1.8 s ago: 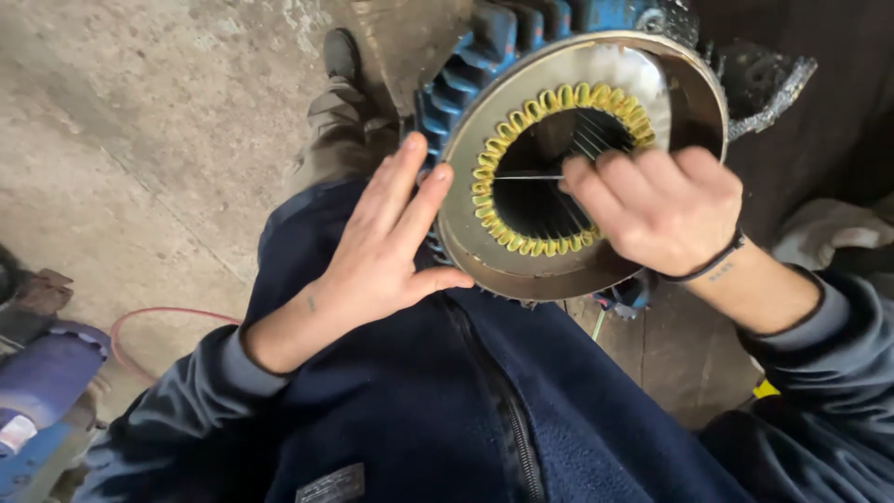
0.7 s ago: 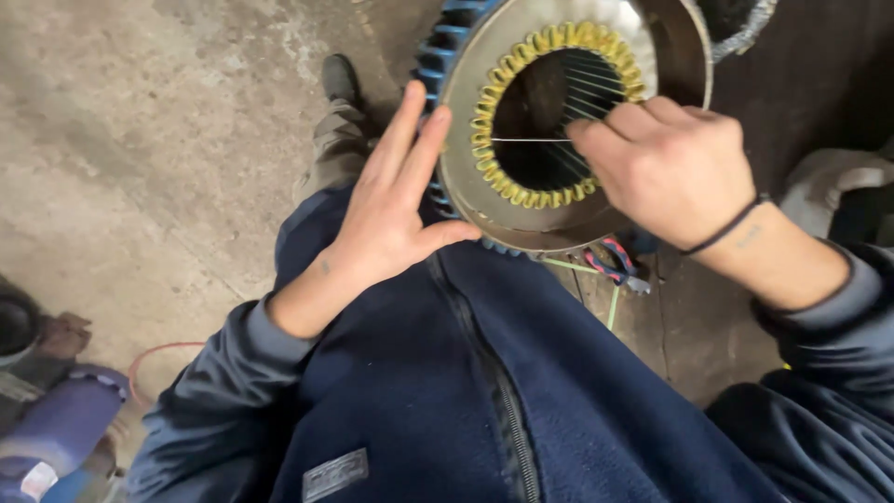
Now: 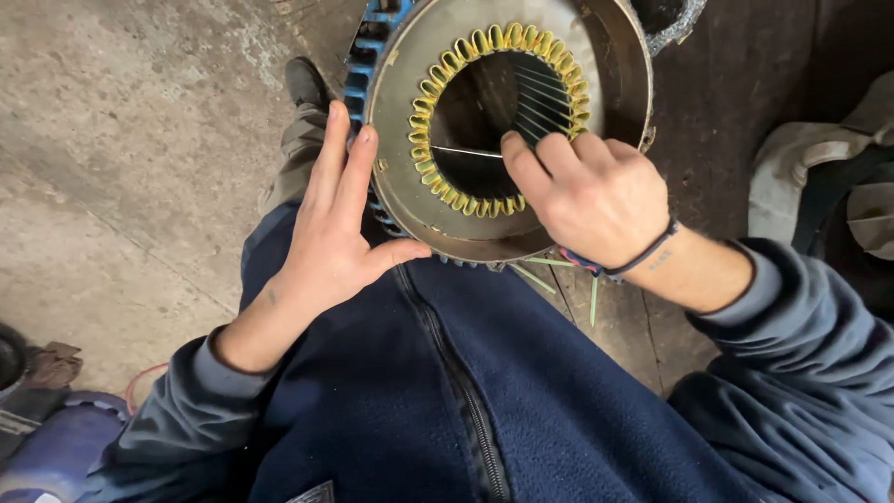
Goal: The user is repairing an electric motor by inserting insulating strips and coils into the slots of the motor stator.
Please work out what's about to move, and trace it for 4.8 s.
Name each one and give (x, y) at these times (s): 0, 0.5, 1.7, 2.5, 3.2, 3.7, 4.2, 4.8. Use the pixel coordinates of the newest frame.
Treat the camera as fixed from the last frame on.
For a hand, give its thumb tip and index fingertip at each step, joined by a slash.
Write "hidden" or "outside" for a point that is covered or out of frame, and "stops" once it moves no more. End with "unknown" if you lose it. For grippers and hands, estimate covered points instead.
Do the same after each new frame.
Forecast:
thin metal blade tool: (494, 155) (489, 157) (403, 145) (325, 257) (211, 154) (194, 69) (391, 118) (382, 120)
red and navy cutting pliers: (587, 263) (587, 263) (587, 263) (587, 263) (588, 144) (599, 219) (452, 178) (419, 208)
left hand: (429, 251)/(361, 126) (429, 252)/(363, 127) (384, 240)/(354, 136) (413, 282)/(437, 233) (275, 143)/(288, 110) (269, 79)/(283, 48) (403, 146)/(432, 113) (380, 154)/(387, 132)
right hand: (539, 172)/(514, 132) (527, 164)/(502, 133) (412, 157)/(435, 150) (371, 277)/(385, 244) (574, 159)/(595, 154) (627, 248)/(669, 197) (428, 198)/(558, 190) (378, 206)/(519, 245)

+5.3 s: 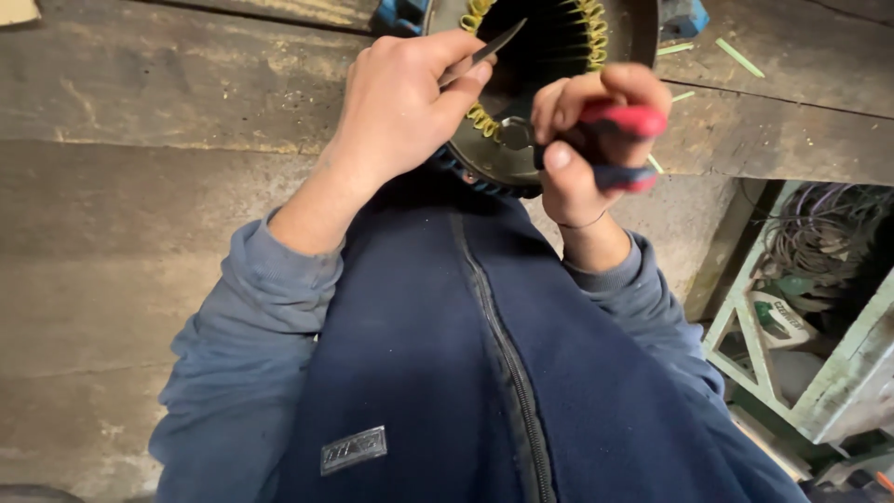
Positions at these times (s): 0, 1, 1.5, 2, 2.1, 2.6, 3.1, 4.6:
thin metal blade tool: (468, 61) (404, 141) (422, 147) (450, 156) (455, 130) (504, 115) (501, 114) (480, 106)
red and navy cutting pliers: (587, 142) (858, 107) (765, 72) (684, 12) stops
long pale green insulating strip: hidden (724, 76) (668, 74) (668, 74) (668, 74) hidden hidden hidden
left hand: (485, 67)/(476, 68) (403, 119)/(406, 106) (423, 118)/(425, 104) (411, 189)/(497, 114) (443, 148)/(531, 61) (452, 185)/(430, 136) (472, 215)/(440, 147) (475, 224)/(446, 135)
right hand: (552, 156)/(627, 76) outside (818, 56)/(823, 25) (623, 120)/(635, 37) (550, 143)/(539, 82) (541, 103)/(511, 88) (538, 101)/(502, 87) (530, 71)/(482, 81)

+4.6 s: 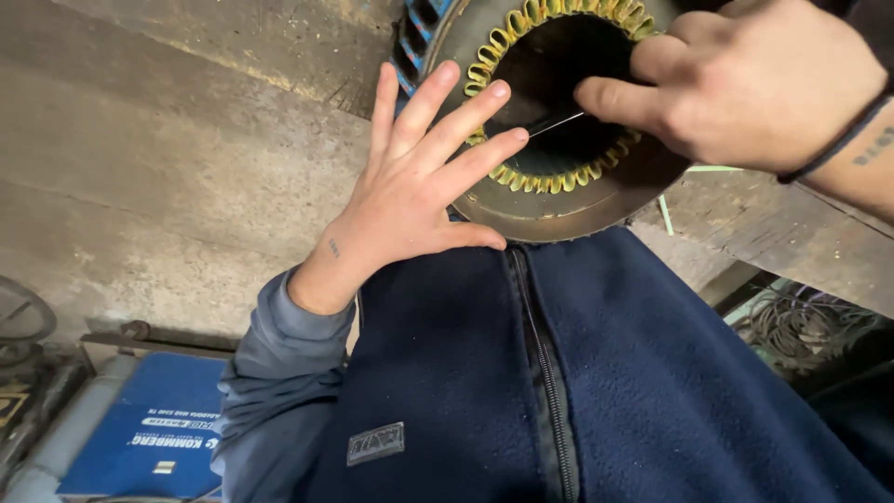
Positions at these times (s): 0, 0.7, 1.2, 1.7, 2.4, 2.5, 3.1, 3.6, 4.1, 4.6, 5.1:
thin metal blade tool: (573, 117) (601, 143) (577, 131) (570, 121) (569, 116) (568, 106) (538, 98) (517, 120) (499, 139) (558, 149) (531, 153)
left hand: (505, 251)/(518, 136) (493, 255)/(495, 116) (488, 241)/(503, 152) (495, 243)/(503, 145) (505, 237)/(507, 143) (505, 234)/(507, 141) (504, 239)/(505, 120) (496, 252)/(496, 117) (493, 253)/(484, 121) (491, 250)/(493, 131) (490, 253)/(497, 135)
right hand: (655, 108)/(590, 87) (722, 141)/(659, 133) (637, 135)/(594, 103) (629, 111)/(582, 80) (638, 95)/(587, 61) (602, 101)/(589, 58) (554, 96)/(582, 62) (548, 108)/(570, 89) (551, 127)/(576, 110) (589, 158)/(600, 127) (586, 157)/(585, 124)

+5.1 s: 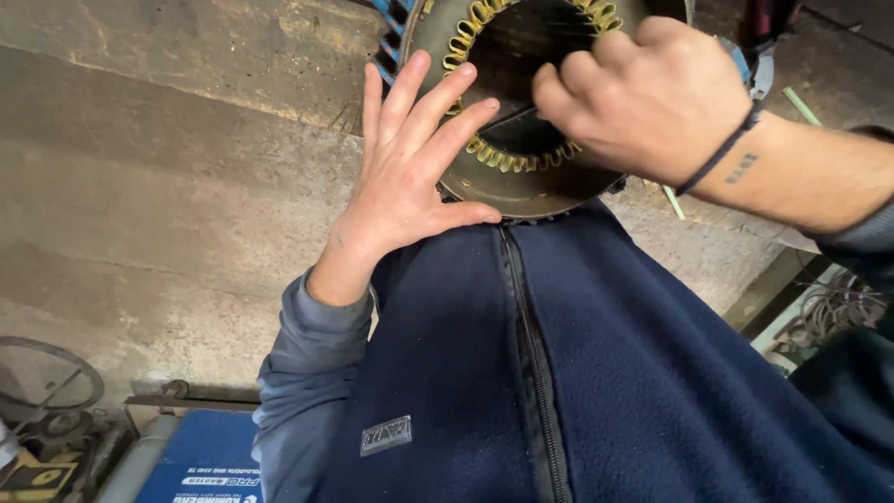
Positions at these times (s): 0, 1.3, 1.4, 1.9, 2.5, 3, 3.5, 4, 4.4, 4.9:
thin metal blade tool: (522, 113) (515, 103) (518, 102) (503, 104) (544, 152) (769, 204) (832, 253) (701, 185) (553, 108) (552, 105)
pale green insulating strip: hidden hidden hidden hidden (482, 150) (611, 162) (742, 175) (757, 211) hidden hidden
left hand: (503, 217)/(489, 105) (512, 224)/(477, 136) (511, 223)/(475, 136) (506, 221)/(468, 133) (505, 211)/(484, 120) (494, 189)/(488, 179) (712, 238)/(734, 234) (663, 298)/(696, 287) (562, 211)/(582, 147) (538, 183)/(554, 126)
right hand: (573, 105)/(566, 75) (565, 86)/(567, 61) (571, 88)/(572, 65) (549, 95)/(552, 76) (590, 147)/(582, 120) (772, 209)/(777, 198) (831, 265)/(830, 254) (795, 224)/(807, 203) (626, 111)/(581, 86) (614, 102)/(569, 81)

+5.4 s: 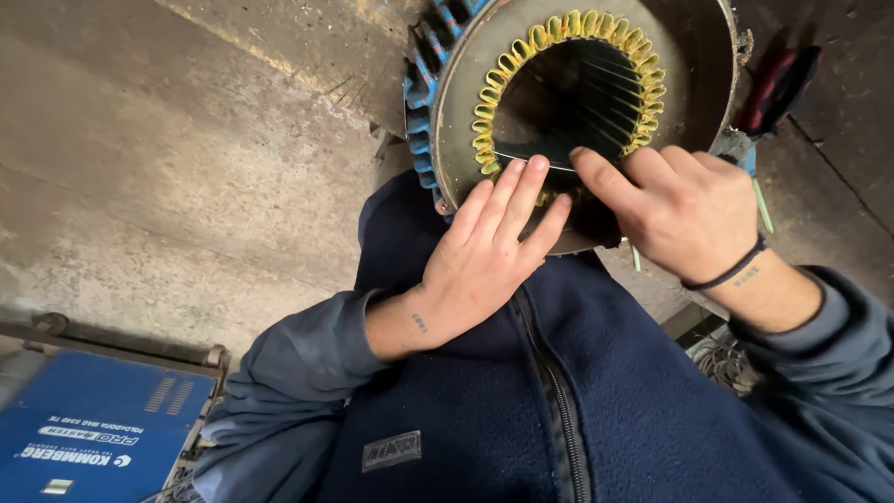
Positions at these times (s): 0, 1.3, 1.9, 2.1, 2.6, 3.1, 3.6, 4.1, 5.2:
thin metal blade tool: (562, 168) (544, 146) (507, 133) (504, 131) (531, 136) (564, 143) (561, 141) (535, 106) (559, 128)
left hand: (539, 237)/(559, 192) (544, 240)/(555, 202) (551, 244)/(568, 200) stops
right hand: (621, 181)/(579, 149) (603, 152)/(565, 118) (557, 132)/(547, 98) (546, 129)/(540, 92) (598, 124)/(586, 97) (619, 142)/(579, 108) (615, 131)/(579, 105) (596, 109)/(562, 74) (619, 115)/(582, 91)

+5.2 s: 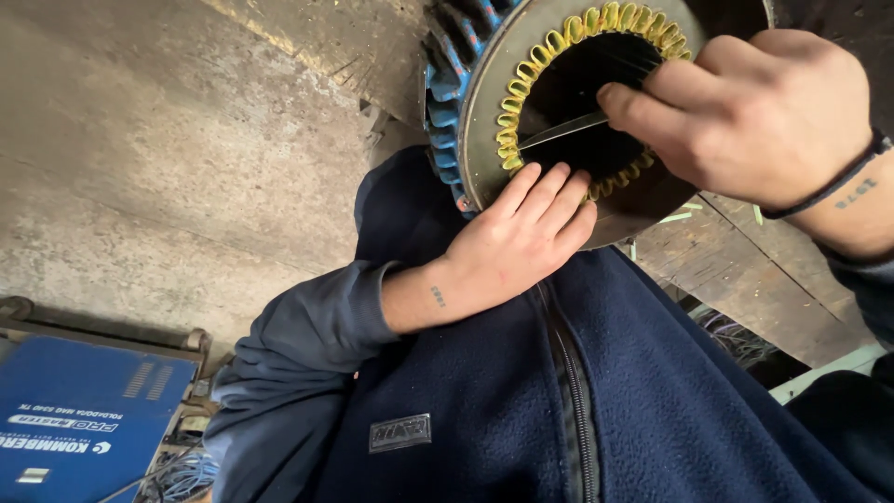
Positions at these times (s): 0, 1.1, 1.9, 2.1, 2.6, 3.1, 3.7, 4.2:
thin metal blade tool: (587, 122) hidden (586, 179) (773, 203) (750, 244) (692, 233) (569, 134) (558, 128)
pale green insulating strip: hidden hidden (526, 219) (594, 260) (693, 200) (662, 234) stops
left hand: (569, 237)/(587, 196) (566, 252)/(586, 219) (527, 216)/(536, 190) (599, 283)/(614, 268) (629, 228)/(676, 199) (554, 270)/(575, 258) (521, 231)/(544, 173) (521, 222)/(544, 172)
right hand: (651, 108)/(613, 83) (566, 123)/(566, 105) (656, 189)/(627, 153) (780, 234)/(780, 210) (745, 251)/(759, 244) (707, 233)/(715, 215) (600, 135)/(580, 110) (611, 132)/(570, 103)

